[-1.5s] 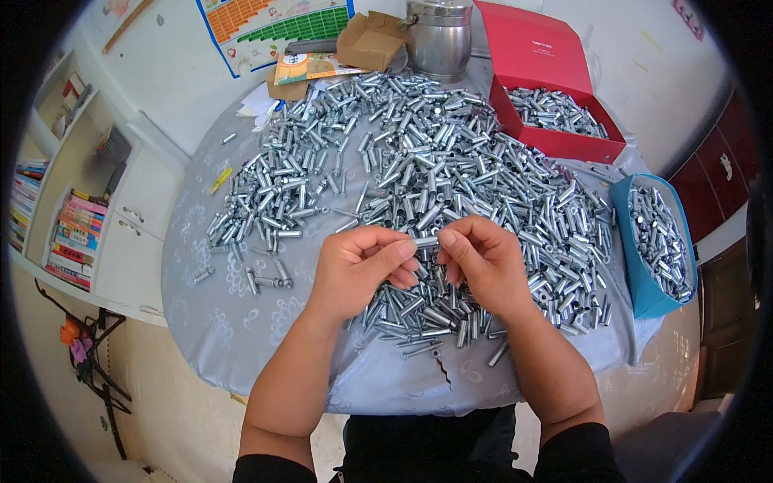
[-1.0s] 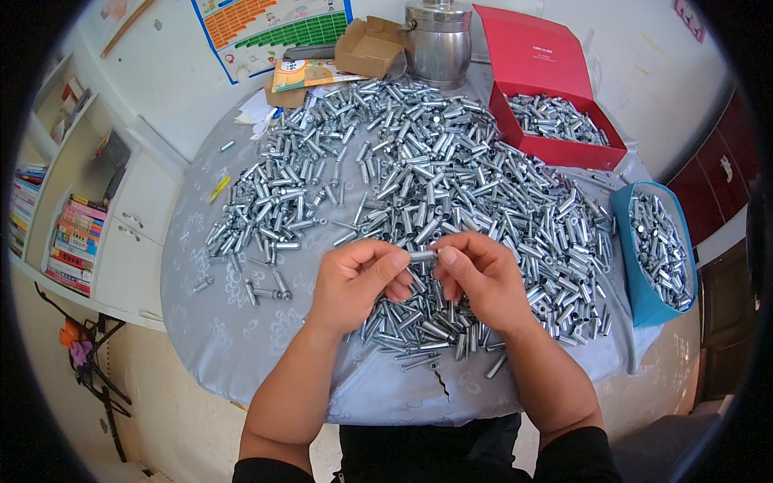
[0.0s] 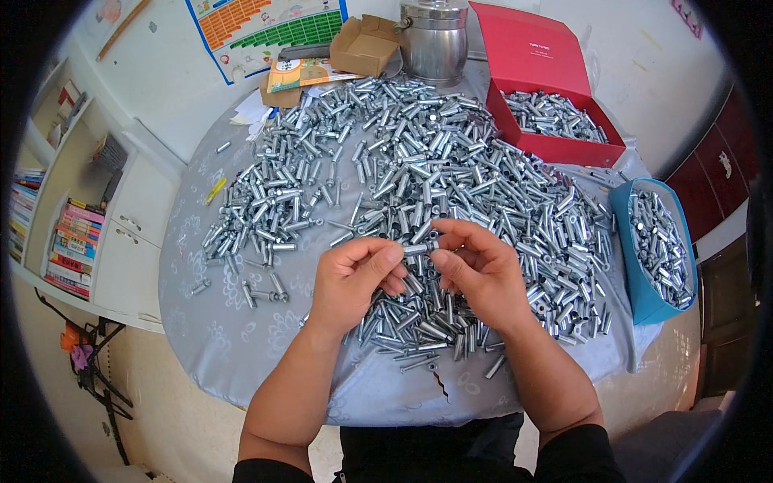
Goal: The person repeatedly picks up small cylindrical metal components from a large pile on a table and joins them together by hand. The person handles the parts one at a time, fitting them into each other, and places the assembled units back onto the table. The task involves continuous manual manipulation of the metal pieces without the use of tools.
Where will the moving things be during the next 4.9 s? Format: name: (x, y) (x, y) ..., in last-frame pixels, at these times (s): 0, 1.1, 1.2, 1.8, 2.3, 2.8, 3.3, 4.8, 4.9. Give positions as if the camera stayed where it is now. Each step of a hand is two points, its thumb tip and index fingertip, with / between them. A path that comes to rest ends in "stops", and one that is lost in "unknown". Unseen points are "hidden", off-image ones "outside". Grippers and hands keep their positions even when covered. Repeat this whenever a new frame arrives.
silver sleeve anchor bolt: (415, 249) (409, 250) (410, 253) (412, 250) (439, 232) (414, 259) hidden hidden hidden
silver sleeve anchor bolt: hidden hidden hidden hidden hidden (308, 317) (313, 314) (379, 252) (374, 249)
left hand: (392, 251)/(400, 253) (384, 243)/(393, 258) (388, 246)/(396, 260) (398, 256)/(403, 245) (386, 247)/(392, 242) (401, 258)/(407, 250) (329, 283)/(316, 267) (394, 250)/(404, 237) (387, 247)/(396, 235)
right hand: (439, 252)/(433, 242) (433, 264)/(434, 235) (430, 269)/(430, 239) (436, 262)/(436, 244) (450, 244)/(451, 228) (433, 261)/(430, 257) (493, 218)/(489, 212) (441, 251)/(439, 252) (439, 252)/(439, 253)

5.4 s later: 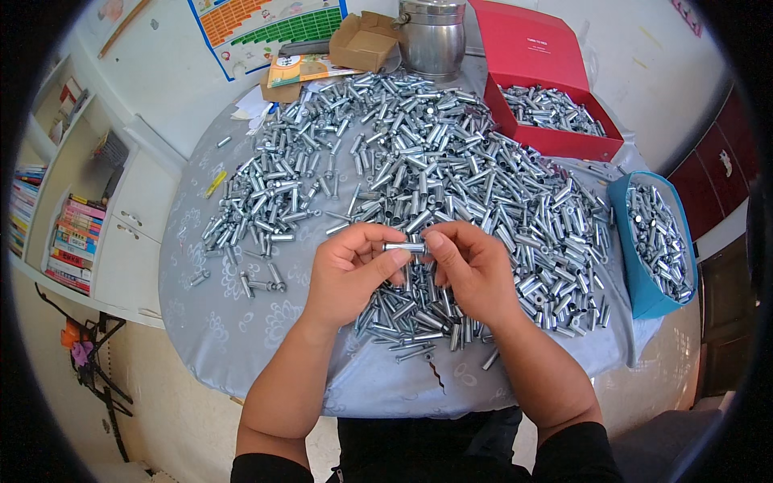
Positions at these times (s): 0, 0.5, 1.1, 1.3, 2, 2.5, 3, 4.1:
left hand: (395, 250)/(401, 232) (391, 245)/(401, 228) (392, 243)/(403, 227) (393, 243)/(403, 227) (393, 242)/(402, 226) (385, 235)/(395, 229) (387, 238)/(393, 229) (395, 249)/(398, 235)
right hand: (431, 240)/(428, 246) (433, 246)/(430, 232) (432, 245)/(430, 231) (435, 238)/(432, 225) (434, 241)/(430, 228) (437, 242)/(439, 218) (435, 243)/(438, 224) (433, 242)/(429, 238)

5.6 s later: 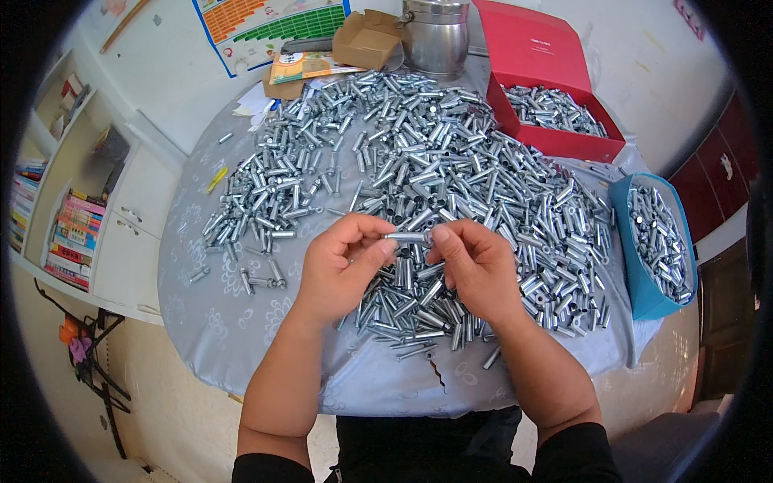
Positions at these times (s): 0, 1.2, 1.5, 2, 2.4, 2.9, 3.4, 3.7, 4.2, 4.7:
silver sleeve anchor bolt: (407, 237) (422, 245) (425, 244) (441, 252) (427, 249) (418, 230) stops
left hand: (387, 244)/(389, 231) (403, 255)/(413, 237) (410, 257)/(418, 239) (418, 265)/(425, 249) (413, 256)/(415, 250) (398, 239)/(406, 227) stops
right hand: (440, 232)/(433, 241) (446, 229)/(446, 267) (451, 229)/(450, 267) (457, 224)/(462, 271) (447, 237)/(445, 261) (440, 234)/(437, 238) (439, 237)/(434, 224) (441, 233)/(435, 222) (439, 236)/(434, 228) (437, 238)/(433, 225)

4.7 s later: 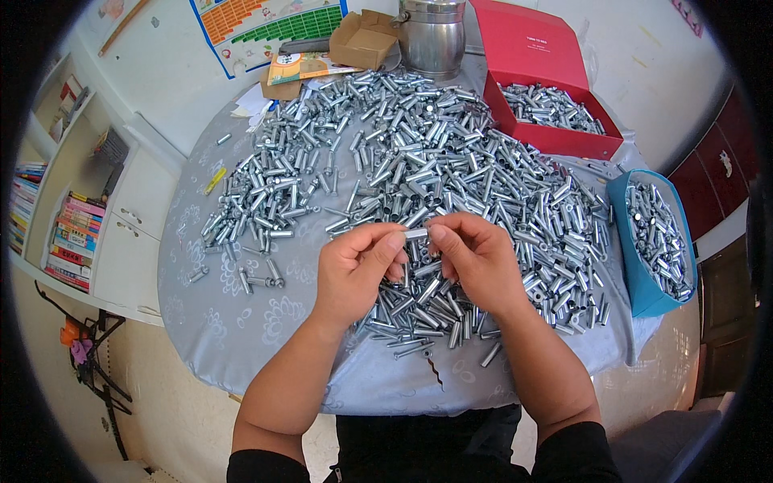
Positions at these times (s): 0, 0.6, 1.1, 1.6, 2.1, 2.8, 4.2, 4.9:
left hand: (395, 238)/(403, 231) (392, 234)/(401, 232) (397, 238)/(403, 225) (392, 235)/(397, 219) (386, 230)/(386, 225) (384, 229)/(385, 219) (404, 252)/(404, 236) (391, 236)/(395, 233)
right hand: (433, 236)/(429, 223) (434, 238)/(430, 223) (427, 250)/(427, 216) (435, 243)/(435, 222) (431, 239)/(431, 227) (439, 230)/(436, 230) (434, 231)/(434, 261) (431, 238)/(426, 222)

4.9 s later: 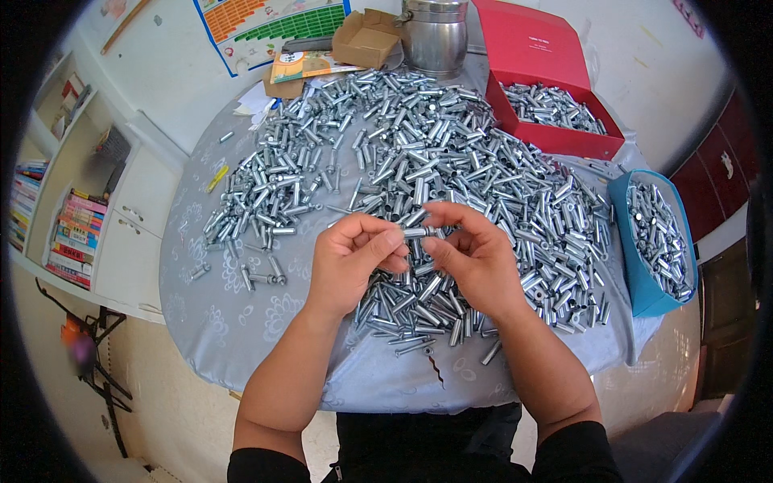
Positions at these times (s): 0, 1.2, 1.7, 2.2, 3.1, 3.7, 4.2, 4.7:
silver sleeve anchor bolt: (414, 232) (413, 230) (405, 231) (405, 234) (410, 230) (413, 228) (441, 207) (412, 236)
left hand: (392, 233)/(396, 230) (395, 234)/(397, 227) (380, 221)/(384, 238) (382, 221)/(386, 246) (387, 223)/(391, 240) (396, 233)/(396, 225) (376, 221)/(376, 220) (396, 238)/(395, 231)
right hand: (432, 235)/(427, 219) (435, 232)/(430, 227) (433, 237)/(432, 221) (429, 246)/(429, 226) (438, 233)/(437, 220) (435, 236)/(431, 219) (454, 216)/(453, 207) (430, 238)/(424, 231)

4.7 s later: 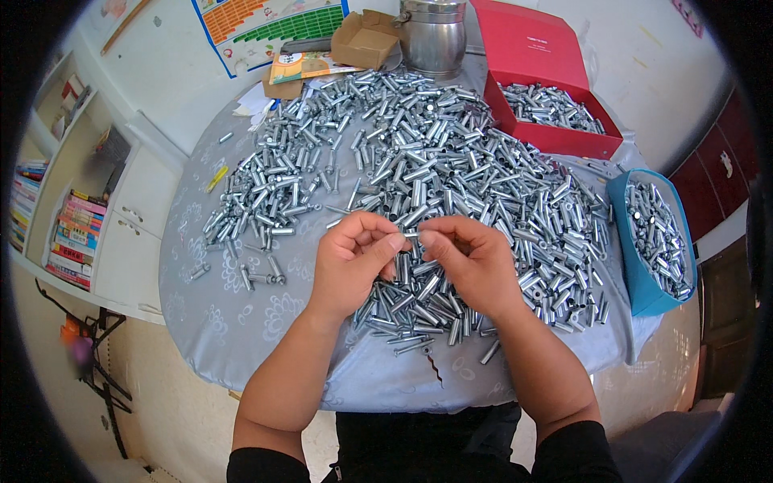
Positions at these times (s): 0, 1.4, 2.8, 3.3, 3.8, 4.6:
left hand: (395, 237)/(394, 231) (397, 159)/(370, 132) (404, 160)/(383, 117) (404, 155)/(385, 127) (404, 158)/(387, 132) (404, 152)/(395, 129)
right hand: (429, 238)/(423, 231) (445, 113)/(453, 102) (434, 151)/(412, 107) (432, 154)/(416, 116) (431, 153)/(419, 119) (428, 150)/(421, 121)

